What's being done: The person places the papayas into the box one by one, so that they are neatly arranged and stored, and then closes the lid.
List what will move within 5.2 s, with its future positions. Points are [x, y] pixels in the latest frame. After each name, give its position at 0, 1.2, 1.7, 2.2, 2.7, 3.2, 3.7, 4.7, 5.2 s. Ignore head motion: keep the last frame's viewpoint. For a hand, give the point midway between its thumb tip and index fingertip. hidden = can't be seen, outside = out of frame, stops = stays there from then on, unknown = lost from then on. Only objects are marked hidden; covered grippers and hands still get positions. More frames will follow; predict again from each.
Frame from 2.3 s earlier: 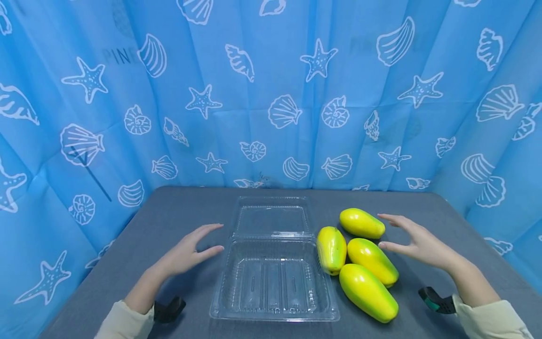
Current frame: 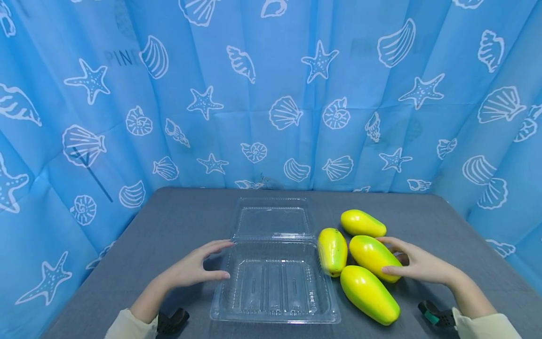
yellow-green papaya: [375, 258] [362, 231] [341, 226] [321, 227] [306, 231] [289, 237] [278, 245] [265, 254] [263, 255]
right hand: [384, 252] [373, 229] [351, 224] [331, 225] [316, 226] [299, 232] [287, 236] [267, 244] [262, 245]

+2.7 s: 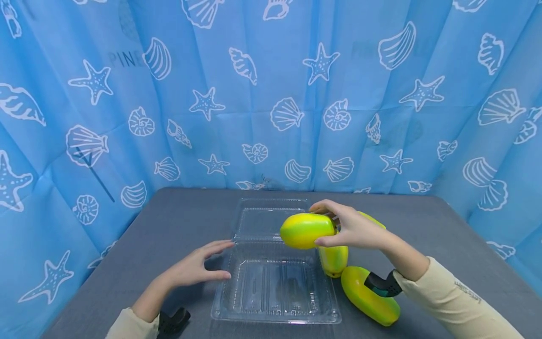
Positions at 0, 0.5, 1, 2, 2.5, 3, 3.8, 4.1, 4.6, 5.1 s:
yellow-green papaya: [307, 231] [290, 237] [279, 245] [266, 254] [264, 255] [258, 256] [251, 258] stops
right hand: [317, 227] [300, 233] [288, 237] [268, 244] [263, 245] [257, 246] [246, 248] stops

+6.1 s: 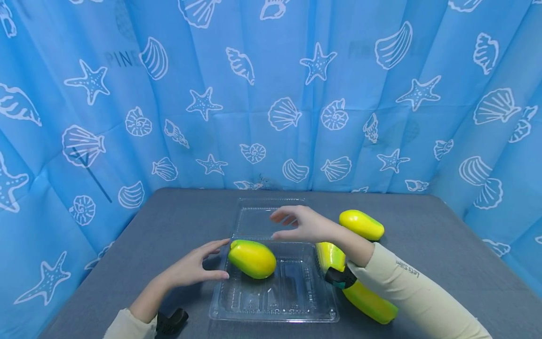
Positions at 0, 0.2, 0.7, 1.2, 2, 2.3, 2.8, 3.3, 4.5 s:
yellow-green papaya: [369, 300] [369, 300] [369, 300] [369, 300] [369, 300] [369, 300] [369, 300] [365, 296] [365, 277]
right hand: [278, 229] [292, 226] [323, 230] [347, 239] [361, 260] [361, 268] [364, 275] [365, 279] [371, 265]

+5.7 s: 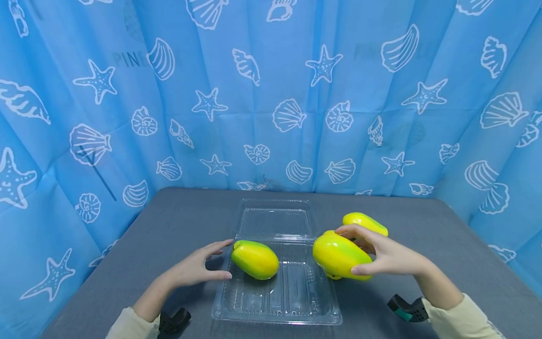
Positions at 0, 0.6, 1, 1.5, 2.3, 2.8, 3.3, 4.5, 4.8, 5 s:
yellow-green papaya: [342, 257] [321, 259] [311, 263] [296, 270] [279, 279] [273, 285] [271, 288] [260, 289] [255, 289] [252, 290]
right hand: [349, 250] [329, 254] [318, 257] [303, 264] [282, 273] [276, 279] [271, 286] [253, 285] [248, 282] [246, 282]

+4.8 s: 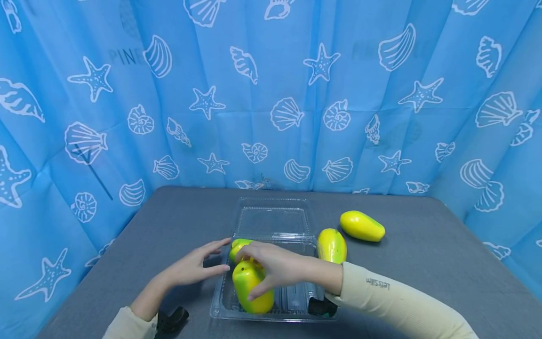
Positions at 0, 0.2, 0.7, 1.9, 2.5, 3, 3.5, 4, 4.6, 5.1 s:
right hand: [247, 281] [245, 281] [236, 282] [258, 260] [313, 239] [335, 236] [342, 242] [341, 249] [338, 252] [337, 251]

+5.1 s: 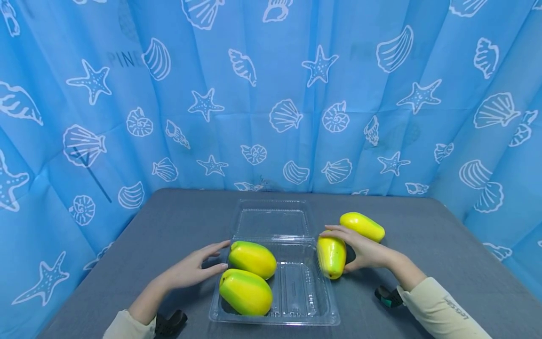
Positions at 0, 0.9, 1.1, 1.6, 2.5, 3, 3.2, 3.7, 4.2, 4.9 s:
yellow-green papaya: [332, 255] [337, 253] [340, 252] [343, 247] [337, 241] [336, 240] [335, 239] [331, 239] [321, 241] [307, 245]
right hand: [336, 253] [342, 252] [345, 251] [349, 247] [345, 241] [341, 240] [341, 239] [338, 240] [327, 241] [314, 244]

